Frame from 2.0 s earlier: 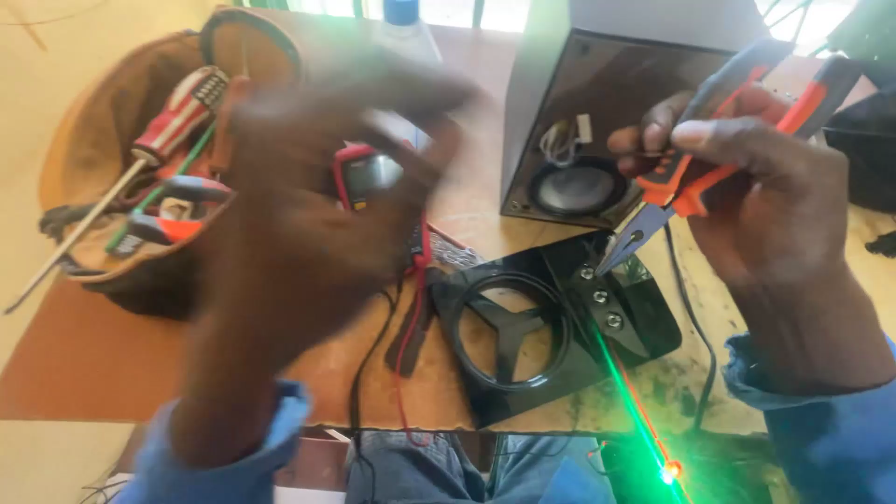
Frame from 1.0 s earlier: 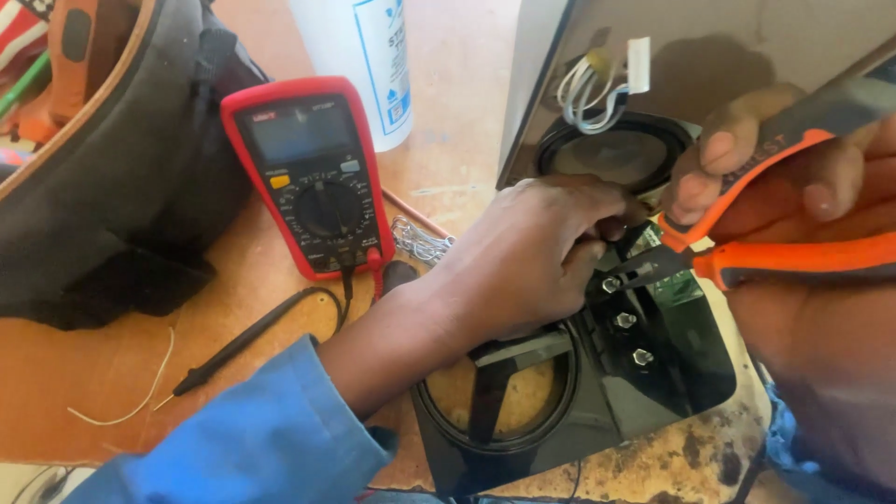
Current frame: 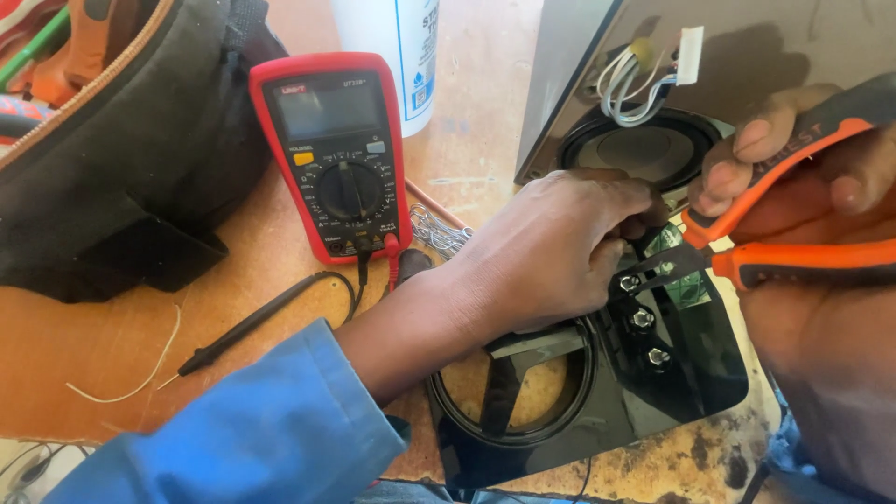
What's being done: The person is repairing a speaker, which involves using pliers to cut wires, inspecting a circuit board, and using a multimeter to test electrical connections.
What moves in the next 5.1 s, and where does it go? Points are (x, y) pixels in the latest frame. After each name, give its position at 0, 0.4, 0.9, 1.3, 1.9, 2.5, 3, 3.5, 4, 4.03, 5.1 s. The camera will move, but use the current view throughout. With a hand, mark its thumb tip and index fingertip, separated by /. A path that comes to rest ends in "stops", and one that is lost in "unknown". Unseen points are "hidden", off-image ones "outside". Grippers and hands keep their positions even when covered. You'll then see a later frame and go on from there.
orange and grey needle-nose pliers: (745, 231) (739, 236) (752, 238) (752, 232) (751, 234) (741, 235) (733, 253) (737, 255) (735, 244) (731, 242) (839, 248)
left hand: (609, 243)/(639, 232) (604, 246)/(635, 235) (612, 243)/(656, 229) (606, 238)/(629, 244) (602, 244)/(641, 235) (597, 242)/(635, 241) (606, 241)/(651, 229) (601, 241)/(643, 233) (600, 237)/(614, 243) (599, 238)/(611, 243) (705, 301)/(731, 248)
right hand: (853, 201)/(849, 212) (814, 211)/(813, 203) (849, 219)/(736, 208) (748, 280)/(828, 197) (848, 151)/(791, 151) (845, 135)/(794, 137) (725, 279)/(798, 147) (769, 293)/(803, 164) (801, 140)/(801, 179) (785, 189)/(800, 177) outside/(886, 16)

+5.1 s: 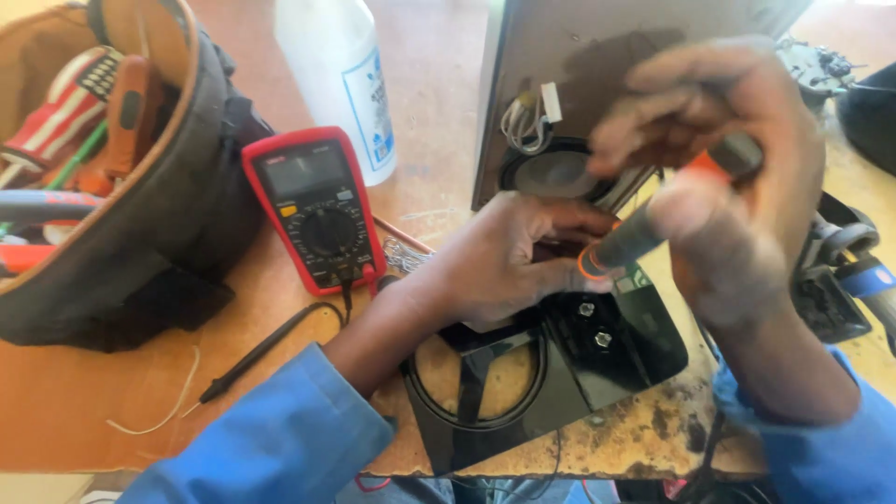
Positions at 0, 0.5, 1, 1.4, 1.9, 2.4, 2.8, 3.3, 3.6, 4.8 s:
orange and grey needle-nose pliers: (637, 227) (642, 218) (647, 221) (634, 218) (670, 230) (639, 217) (655, 237) (651, 248) (660, 260) (657, 248)
left hand: (612, 285)/(633, 243) (615, 288)/(616, 250) (620, 287)/(612, 252) (618, 290)/(611, 239) (626, 291)/(629, 236) (628, 278)/(627, 221) (635, 297)/(621, 262) (629, 304)/(622, 263) (630, 315)/(622, 294) (624, 315)/(643, 305)
right hand: (663, 207)/(645, 80) (708, 156)/(658, 119) (717, 193)/(653, 120) (716, 148)/(606, 144) (794, 68)/(628, 117) (734, 144)/(668, 147) (766, 108)/(685, 228) (716, 175)/(712, 241) (634, 219)/(701, 182) (622, 266)/(689, 239)

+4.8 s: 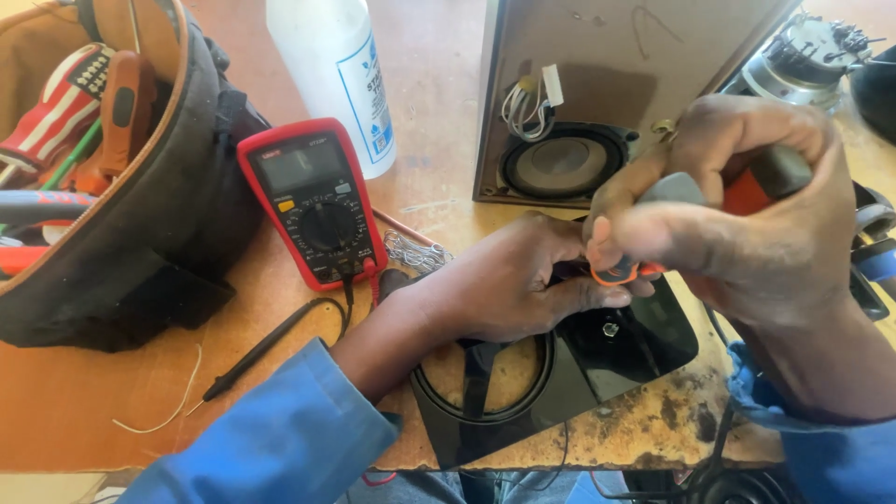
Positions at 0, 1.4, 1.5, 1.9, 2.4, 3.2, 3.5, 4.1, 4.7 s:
orange and grey needle-nose pliers: (661, 231) (675, 241) (689, 253) (691, 243) (654, 238) (660, 223) (696, 245) (679, 231) (700, 215)
glossy black speaker front panel: (554, 347) (556, 347) (556, 347) (559, 346) (558, 346) (558, 346) (560, 348) (559, 349) (579, 356)
left hand: (627, 301)/(646, 291) (640, 305)/(624, 283) (637, 310)/(628, 287) (633, 311)/(643, 266) (643, 310)/(625, 268) (639, 312)/(620, 259) (642, 310)/(638, 283) (641, 305)/(637, 255) (661, 328)/(636, 250)
right hand: (624, 250)/(694, 221) (808, 177)/(654, 129) (793, 247)/(643, 102) (683, 252)/(749, 115) (777, 128)/(616, 151) (768, 97)/(649, 106) (825, 116)/(660, 213) (752, 151)/(683, 107) (806, 68)/(763, 191)

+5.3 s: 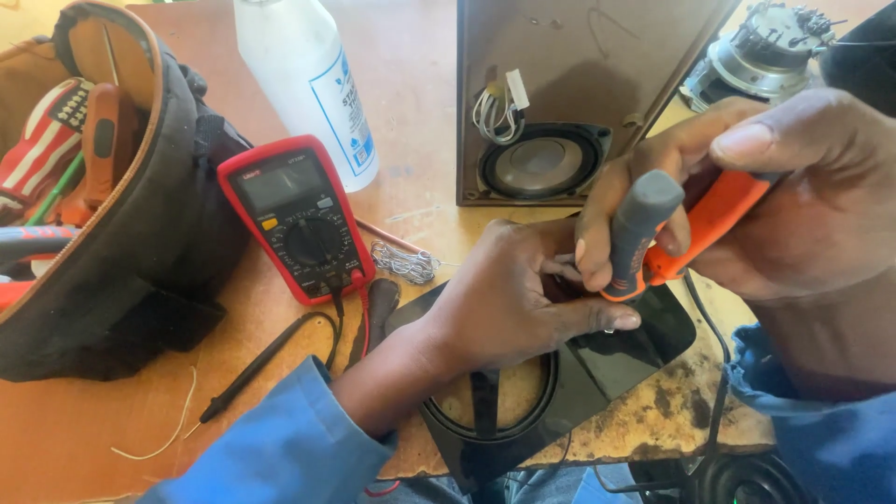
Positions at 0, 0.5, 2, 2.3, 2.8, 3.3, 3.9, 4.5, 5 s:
orange and grey needle-nose pliers: (661, 241) (670, 251) (724, 303) (741, 331) (709, 314) (707, 287) (696, 270) (683, 285) (681, 283)
glossy black speaker front panel: (559, 357) (558, 355) (555, 371) stops
left hand: (634, 318)/(615, 282) (633, 327)/(618, 304) (650, 346)/(669, 304) (645, 341)/(677, 307) (656, 343)/(652, 300) (647, 340)/(660, 291) (642, 332)/(649, 299) (638, 324)/(632, 306) (643, 329)/(634, 309)
right hand: (732, 156)/(677, 255) (744, 189)/(700, 276) (830, 253)/(765, 288) outside/(825, 121) outside/(691, 263) (820, 219)/(771, 158) (794, 189)/(747, 248) (762, 199)/(695, 237) (840, 227)/(781, 260)

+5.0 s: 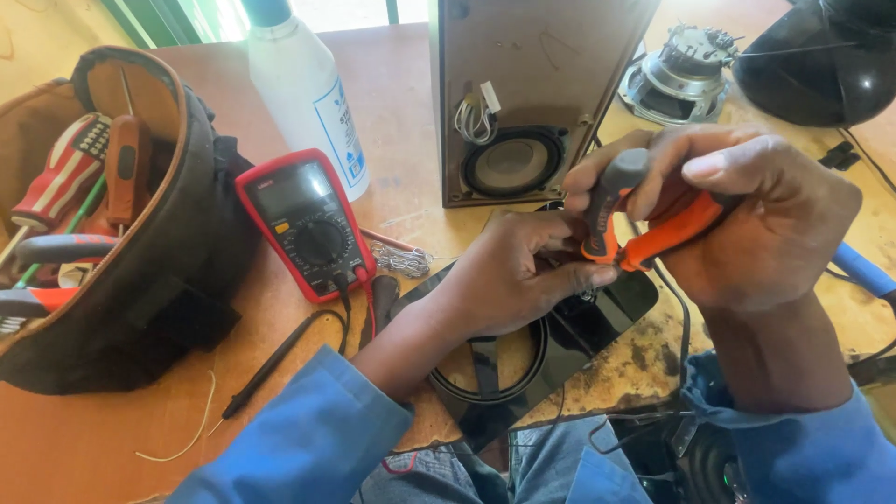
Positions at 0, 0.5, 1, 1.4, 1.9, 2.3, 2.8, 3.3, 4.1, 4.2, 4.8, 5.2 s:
orange and grey needle-nose pliers: (633, 224) (651, 226) (623, 246) (632, 221) (625, 236) (617, 247) (640, 241) (641, 229) (623, 237) (625, 231) (631, 237) (638, 229)
left hand: (612, 277)/(605, 267) (620, 289)/(628, 261) (616, 289)/(603, 264) (619, 291)/(613, 251) (614, 286)/(615, 257) (608, 296)/(588, 199) (620, 296)/(627, 265) (618, 291)/(630, 267) (625, 293)/(614, 268) (616, 288)/(629, 272) (620, 305)/(612, 256) (617, 297)/(616, 250)
right hand: (733, 168)/(695, 193) (710, 173)/(651, 222) (644, 170)/(636, 118) (681, 144)/(615, 132) (641, 170)/(629, 144) (657, 207)/(529, 206) (646, 226)/(659, 113) (717, 144)/(604, 179) (693, 155)/(583, 165) (710, 137)/(587, 169) (645, 190)/(603, 118) (673, 171)/(656, 231)

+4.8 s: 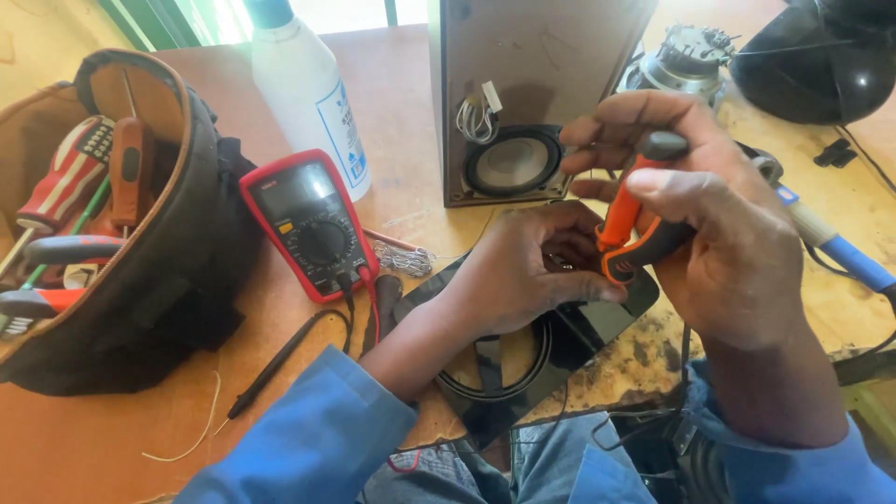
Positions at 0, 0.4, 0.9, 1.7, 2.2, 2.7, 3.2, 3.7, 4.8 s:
orange and grey needle-nose pliers: (633, 231) (640, 223) (641, 219) (662, 234) (649, 213) (658, 216) (672, 213) (685, 202) (631, 215)
left hand: (623, 299)/(613, 251) (619, 292)/(617, 246) (611, 282)/(611, 248) (623, 292)/(618, 270) (606, 288)/(626, 249) (616, 289)/(621, 261) (585, 278)/(621, 253) (601, 291)/(614, 260) (552, 227)/(563, 209)
right hand: (647, 184)/(605, 115) (674, 166)/(657, 225) (723, 178)/(641, 221) (636, 205)/(675, 142) (709, 140)/(617, 146) (616, 203)/(670, 136) (714, 205)/(670, 134) (758, 187)/(709, 112) (699, 181)/(629, 140)

